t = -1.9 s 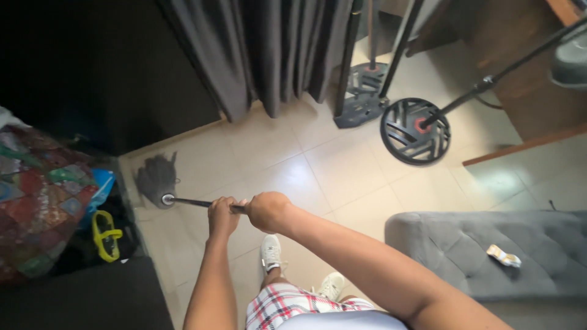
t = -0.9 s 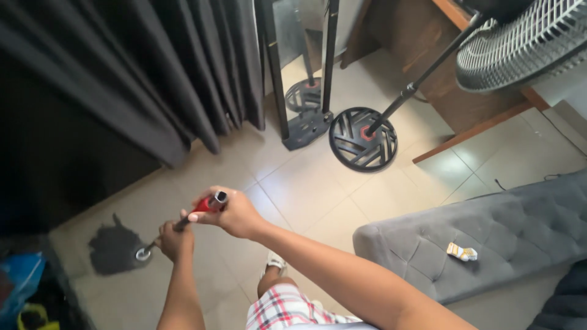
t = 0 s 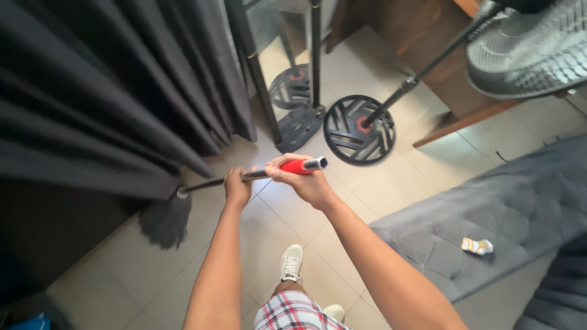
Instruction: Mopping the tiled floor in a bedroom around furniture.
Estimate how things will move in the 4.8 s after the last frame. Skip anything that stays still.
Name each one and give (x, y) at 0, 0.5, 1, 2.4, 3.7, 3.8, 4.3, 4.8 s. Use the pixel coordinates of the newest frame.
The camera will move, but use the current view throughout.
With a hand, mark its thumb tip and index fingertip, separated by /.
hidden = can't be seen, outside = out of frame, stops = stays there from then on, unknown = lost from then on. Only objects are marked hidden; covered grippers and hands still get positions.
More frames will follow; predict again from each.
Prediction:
gray string mop with red-grip metal handle: (216, 182) (287, 173) (321, 211) (153, 282) (293, 170) (294, 174) (324, 237) (337, 275)
left hand: (254, 171)/(245, 176) (325, 179)/(310, 183) (361, 218)/(353, 214) (166, 254)/(172, 264) (303, 186)/(298, 183) (298, 188)/(299, 187) (346, 240)/(338, 237) (369, 284)/(361, 283)
right hand: (271, 170)/(272, 171) (356, 188)/(357, 193) (415, 222)/(415, 225) (188, 298)/(186, 286) (328, 213)/(329, 211) (327, 225)/(330, 222) (394, 279)/(389, 279) (432, 321)/(427, 328)

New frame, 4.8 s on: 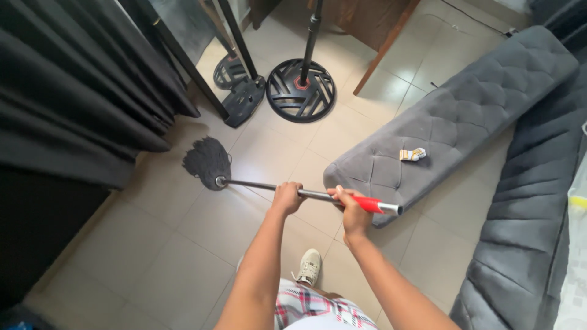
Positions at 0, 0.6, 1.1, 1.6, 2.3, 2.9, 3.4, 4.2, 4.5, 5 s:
gray string mop with red-grip metal handle: (266, 186) (180, 178) (137, 183) (67, 292) (43, 320) (188, 240) (274, 216) (112, 284) (61, 299) outside
left hand: (307, 196)/(300, 198) (215, 193)/(217, 191) (194, 180)/(185, 183) (129, 270)/(121, 273) (97, 291)/(104, 295) (230, 213)/(227, 223) (319, 202)/(313, 203) (163, 277)/(163, 272) (122, 284)/(117, 280) (97, 311)/(89, 318)
right hand: (340, 189)/(338, 196) (233, 198)/(231, 198) (179, 188)/(181, 191) (110, 271)/(113, 273) outside/(59, 324) (224, 248)/(229, 250) (347, 198)/(348, 204) (164, 301)/(165, 303) (107, 303)/(113, 302) outside

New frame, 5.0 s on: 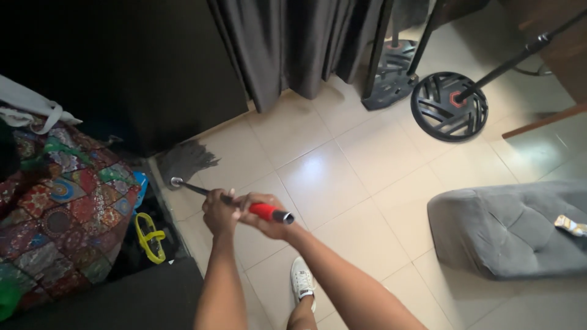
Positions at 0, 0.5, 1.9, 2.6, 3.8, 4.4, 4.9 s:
gray string mop with red-grip metal handle: (199, 190) (237, 229) (411, 134) (421, 69) (348, 88) (368, 116) (484, 145)
left hand: (235, 192)/(225, 195) (256, 226)/(253, 231) (392, 151)/(382, 146) (416, 106)/(408, 106) (362, 111)/(349, 117) (357, 128)/(354, 130) (453, 149)/(447, 154)
right hand: (237, 215)/(244, 214) (272, 276)/(289, 269) (439, 193)/(447, 186) (468, 83)/(473, 89) (416, 91)/(416, 99) (440, 116)/(446, 115) (531, 175)/(540, 172)

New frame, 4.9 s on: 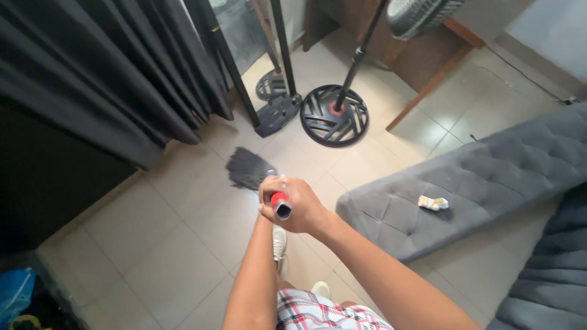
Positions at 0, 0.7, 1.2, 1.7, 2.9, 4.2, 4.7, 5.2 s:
gray string mop with red-grip metal handle: (272, 176) (317, 196) (279, 195) (263, 185) (346, 158) (151, 299) (250, 259) (309, 225)
left hand: (279, 176)/(278, 181) (277, 200)/(280, 195) (222, 201)/(222, 205) (191, 201)/(194, 215) (303, 162)/(307, 170) outside outside (270, 268)/(280, 273)
right hand: (261, 210)/(270, 205) (265, 209)/(273, 200) (235, 209)/(230, 204) (232, 211)/(238, 207) (322, 184)/(324, 181) outside (241, 301)/(244, 289) (291, 253)/(296, 244)

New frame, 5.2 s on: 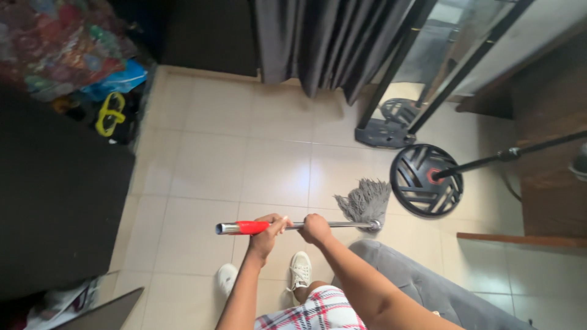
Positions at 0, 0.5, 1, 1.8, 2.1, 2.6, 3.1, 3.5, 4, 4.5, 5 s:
gray string mop with red-grip metal handle: (336, 225) (265, 206) (139, 194) (141, 233) (178, 230) (271, 220) (297, 216) (205, 188) (94, 178) (97, 193) (150, 120)
left hand: (286, 219)/(288, 229) (203, 196)/(203, 211) (73, 203)/(73, 223) (40, 263)/(50, 268) (58, 234)/(61, 249) (198, 214)/(202, 219) (251, 212)/(247, 224) (156, 201)/(145, 214) (55, 199)/(64, 204) outside/(23, 262) (97, 158)/(112, 157)
right hand: (299, 230)/(307, 228) (235, 210)/(238, 210) (111, 214)/(114, 209) (82, 273)/(94, 260) (129, 256)/(138, 249) (236, 230)/(245, 230) (270, 216)/(276, 217) (182, 198)/(195, 199) (104, 217)/(103, 209) (70, 241)/(74, 238) (155, 163)/(159, 164)

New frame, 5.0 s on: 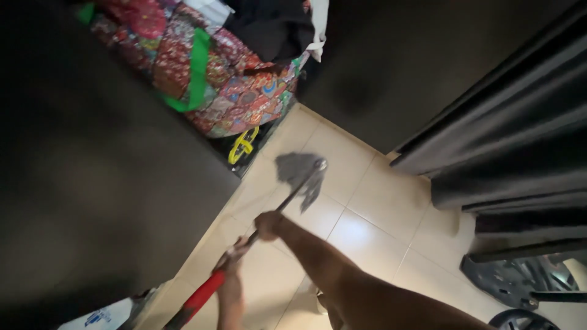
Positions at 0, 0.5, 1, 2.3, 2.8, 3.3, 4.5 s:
gray string mop with red-grip metal handle: (285, 203) (328, 172) (378, 222) (252, 237) (226, 315) (277, 292) (469, 273)
left hand: (235, 251)/(245, 247) (295, 198)/(299, 194) (333, 211)/(333, 225) (200, 272)/(210, 278) outside outside (469, 257)/(455, 270)
right hand: (266, 235)/(268, 235) (300, 194)/(304, 193) (336, 223)/(343, 225) (217, 262)/(222, 252) outside/(178, 329) (231, 329)/(237, 317) (415, 237)/(416, 239)

